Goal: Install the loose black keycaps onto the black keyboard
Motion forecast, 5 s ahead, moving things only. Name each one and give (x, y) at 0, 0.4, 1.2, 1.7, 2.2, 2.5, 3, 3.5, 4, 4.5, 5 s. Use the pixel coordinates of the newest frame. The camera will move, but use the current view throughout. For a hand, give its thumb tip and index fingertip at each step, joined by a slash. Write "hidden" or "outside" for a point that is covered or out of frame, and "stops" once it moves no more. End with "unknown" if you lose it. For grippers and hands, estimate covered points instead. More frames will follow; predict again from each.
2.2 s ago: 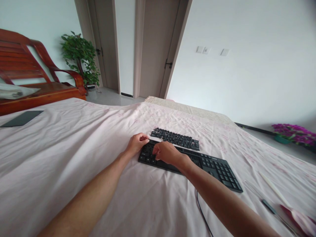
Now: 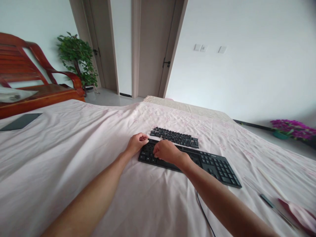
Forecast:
black keycap: (155, 155) (155, 157) (154, 157) (154, 157) (162, 138) (162, 137) hidden hidden hidden hidden hidden
right hand: (157, 155)/(155, 156) (157, 157)/(155, 156) (156, 158)/(155, 156) (157, 158)/(156, 156) (163, 137)/(162, 137) (164, 136)/(163, 136) (236, 167)/(237, 162) (237, 168)/(240, 166) (235, 167)/(236, 166) (236, 168)/(235, 166) (238, 170)/(238, 168)

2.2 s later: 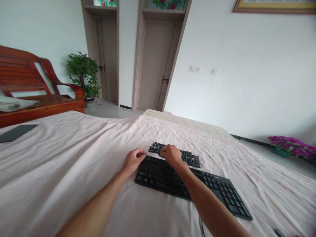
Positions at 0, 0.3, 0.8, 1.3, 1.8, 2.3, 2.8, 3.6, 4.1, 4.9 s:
black keycap: hidden hidden hidden hidden hidden hidden hidden (157, 141) (153, 140) (142, 147)
left hand: (145, 156)/(146, 155) (145, 155)/(146, 154) (143, 155)/(144, 154) (143, 156)/(144, 155) (142, 156)/(144, 154) (142, 156)/(144, 153) (142, 156)/(144, 153) (143, 153)/(144, 151) (143, 151)/(144, 150) (141, 147)/(142, 148)
right hand: (162, 154)/(161, 154) (163, 154)/(162, 153) (242, 193)/(242, 186) (243, 194)/(245, 191) (240, 192)/(241, 190) (241, 193)/(240, 191) (244, 196)/(243, 193) (158, 140)/(157, 140) (154, 138)/(153, 139) (144, 146)/(142, 147)

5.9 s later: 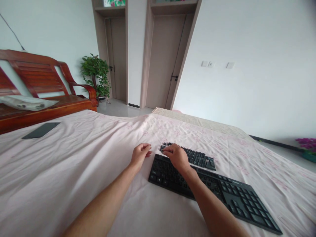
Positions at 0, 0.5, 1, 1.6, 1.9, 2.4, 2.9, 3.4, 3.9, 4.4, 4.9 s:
black keycap: (162, 151) (157, 155) (157, 155) (161, 150) (173, 141) (170, 143) hidden hidden hidden hidden hidden
black keycap: hidden hidden hidden hidden hidden hidden (170, 143) (156, 141) (155, 147) (164, 156) (165, 158)
left hand: (152, 146)/(151, 146) (152, 150)/(152, 149) (151, 151)/(152, 150) (152, 153)/(153, 151) (151, 153)/(153, 151) (151, 152)/(153, 150) (151, 152)/(153, 151) (152, 145)/(151, 146) (153, 146)/(154, 147) (151, 145)/(150, 147) (152, 149)/(151, 149)
right hand: (164, 151)/(163, 150) (159, 155)/(159, 154) (160, 157)/(158, 160) (166, 151)/(161, 150) (175, 141)/(173, 140) (173, 143)/(171, 142) (171, 141)/(170, 142) (158, 141)/(156, 142) (157, 147)/(154, 145) (166, 155)/(165, 154) (166, 157)/(164, 159)

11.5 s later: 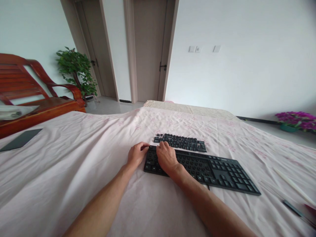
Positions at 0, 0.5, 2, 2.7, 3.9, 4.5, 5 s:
black keycap: hidden hidden hidden hidden (166, 134) (174, 151) (176, 157)
left hand: (148, 148)/(150, 146) (148, 148)/(150, 146) (157, 153)/(157, 149) stops
right hand: (161, 151)/(159, 151) (166, 149)/(160, 150) (260, 174)/(254, 171) (262, 173)/(258, 167) (168, 133)/(166, 134) (177, 152)/(173, 151) (180, 157)/(176, 158)

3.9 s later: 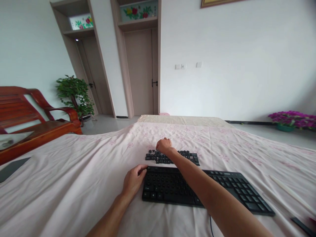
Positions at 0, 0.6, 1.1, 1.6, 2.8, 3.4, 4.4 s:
black keycap: (157, 149) (163, 168) (165, 174) (166, 173) (159, 168) (160, 168) hidden
right hand: (159, 148)/(157, 149) (165, 169)/(162, 169) (169, 174)/(166, 176) (169, 175)/(167, 176) (161, 167)/(159, 168) (162, 167)/(160, 170) (169, 155)/(163, 154)

